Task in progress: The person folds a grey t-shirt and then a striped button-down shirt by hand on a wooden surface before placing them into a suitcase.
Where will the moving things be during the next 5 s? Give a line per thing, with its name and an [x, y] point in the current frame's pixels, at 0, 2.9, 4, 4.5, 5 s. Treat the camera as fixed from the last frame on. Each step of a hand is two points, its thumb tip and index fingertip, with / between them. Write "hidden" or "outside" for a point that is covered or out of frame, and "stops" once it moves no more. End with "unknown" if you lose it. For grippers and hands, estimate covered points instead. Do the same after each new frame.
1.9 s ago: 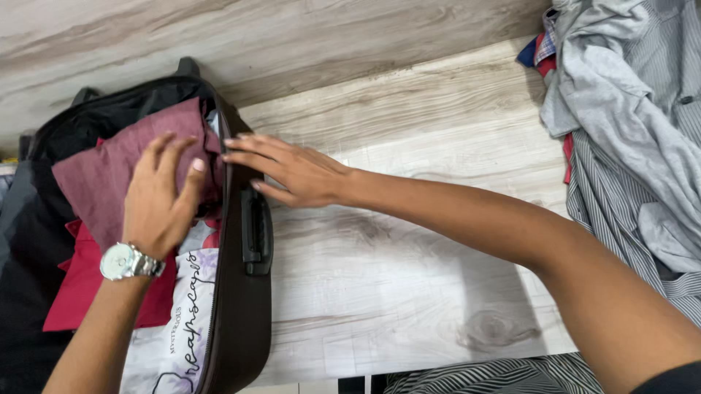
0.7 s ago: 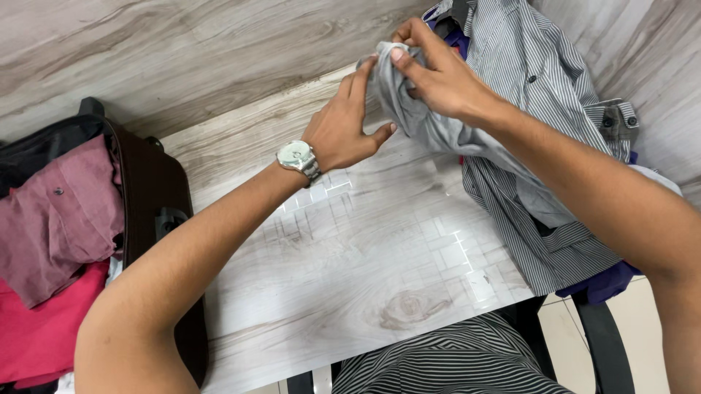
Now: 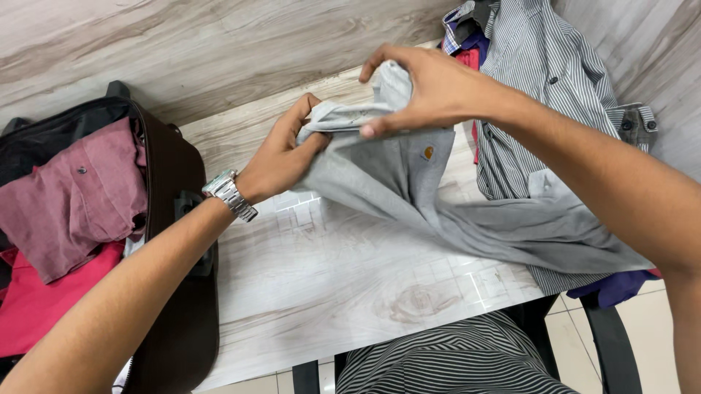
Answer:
grey t-shirt: [422, 192] [365, 196] [370, 196] [369, 192] [360, 196]
left hand: [334, 137]/[332, 126] [295, 121]/[282, 97] [330, 156]/[319, 137] [369, 230]/[353, 193] [365, 282]/[363, 226]
right hand: [366, 133]/[367, 76] [371, 69]/[383, 60] [381, 140]/[391, 109] [419, 275]/[407, 257] [424, 245]/[410, 229]

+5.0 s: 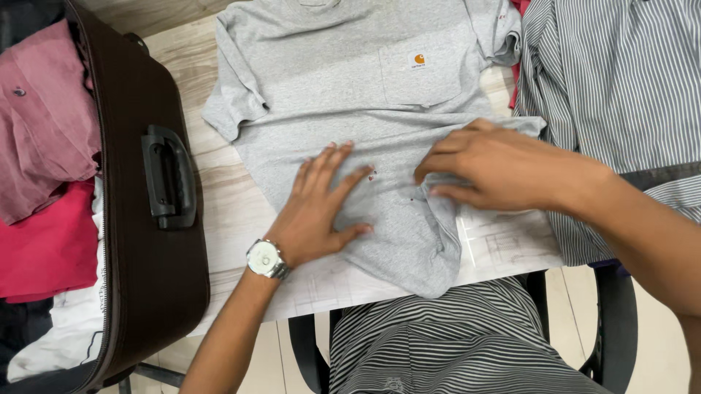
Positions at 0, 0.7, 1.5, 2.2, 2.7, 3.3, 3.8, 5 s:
grey t-shirt: [367, 131] [377, 154] [383, 143] [385, 141] [384, 144] [386, 143] [376, 142] [375, 137]
left hand: [368, 234]/[368, 168] [337, 202]/[344, 154] [323, 30]/[299, 1] [292, 22]/outside [285, 23]/outside [300, 18]/outside [275, 21]/outside [301, 51]/[279, 18]
right hand: [443, 199]/[426, 177] [403, 154]/[399, 136] [378, 16]/outside outside outside outside outside [330, 189]/[323, 126]

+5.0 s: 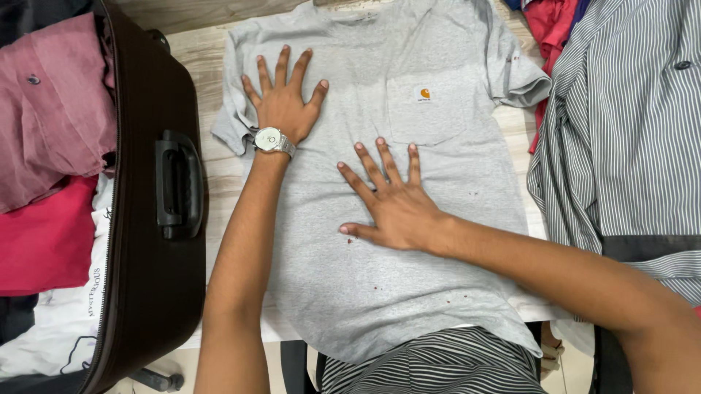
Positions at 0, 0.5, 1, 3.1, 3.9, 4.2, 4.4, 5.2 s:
grey t-shirt: [389, 175] [373, 139] [372, 121] [353, 29] [381, 134] [379, 141] [373, 137] [385, 140]
left hand: [324, 85]/[306, 52] [287, 101]/[257, 80] [300, 129]/[259, 105] [191, 74]/[215, 33] [331, 72]/[308, 48] [274, 88]/[246, 65] [306, 77]/[274, 48] [363, 65]/[353, 32]
right hand: [341, 226]/[339, 162] [392, 126]/[381, 84] [405, 167]/[384, 132] [582, 47]/[556, 22] [402, 35]/[424, 0] [426, 58]/[454, 20] [400, 55]/[424, 25] [383, 62]/[393, 23]

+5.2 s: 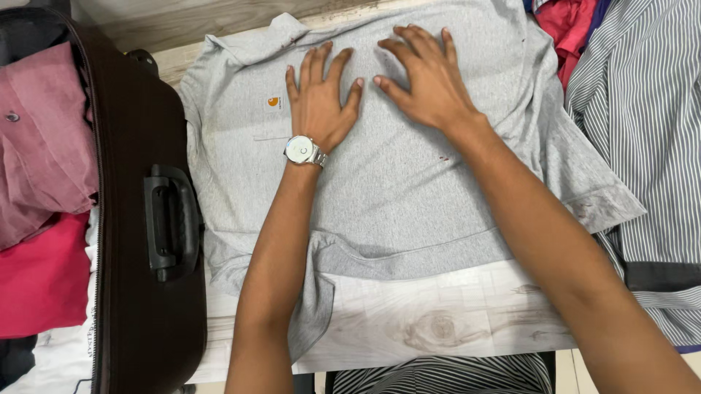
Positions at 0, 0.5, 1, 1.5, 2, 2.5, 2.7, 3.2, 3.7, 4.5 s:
grey t-shirt: [383, 159] [380, 156] [378, 154] [380, 154] [379, 151] [375, 152] [373, 155] [384, 159] [391, 164] [385, 176]
left hand: [358, 86]/[346, 53] [335, 72]/[315, 45] [305, 76]/[284, 54] [325, 79]/[313, 56] [367, 91]/[360, 61] [348, 85]/[345, 56] [340, 94]/[336, 65] [368, 136]/[355, 103] [367, 213]/[357, 170] [346, 312]/[352, 226]
right hand: [378, 82]/[386, 43] [397, 62]/[417, 18] [417, 54]/[438, 16] [399, 74]/[406, 39] [372, 90]/[373, 56] [383, 84]/[383, 53] [397, 81]/[402, 47] [383, 129]/[385, 87] [423, 182]/[419, 139] [496, 266]/[461, 199]

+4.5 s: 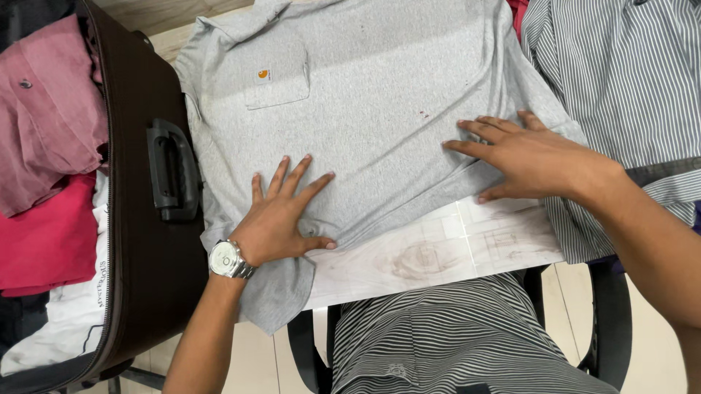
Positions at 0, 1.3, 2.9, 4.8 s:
grey t-shirt: [367, 120] [322, 61] [364, 108] [375, 118]
left hand: [335, 257]/[337, 175] [174, 182]/[178, 153] [283, 14]/outside [246, 28]/[212, 21]
right hand: [480, 204]/[445, 141] [526, 49]/[530, 34] outside unknown

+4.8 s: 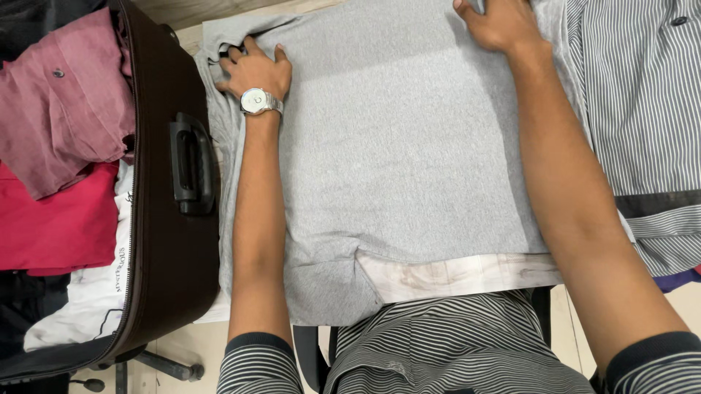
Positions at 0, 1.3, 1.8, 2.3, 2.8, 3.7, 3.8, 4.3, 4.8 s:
grey t-shirt: [394, 142] [390, 142] [393, 149] [399, 152] [403, 145] [392, 142] [383, 140] [408, 161] [409, 166]
left hand: [277, 50]/[245, 40] [286, 71]/[258, 49] [353, 165]/[330, 127] [365, 212]/[351, 166] [333, 182]/[316, 149] [236, 26]/[236, 11] [226, 17]/[225, 2] [240, 103]/[237, 85] [288, 135]/[275, 120]

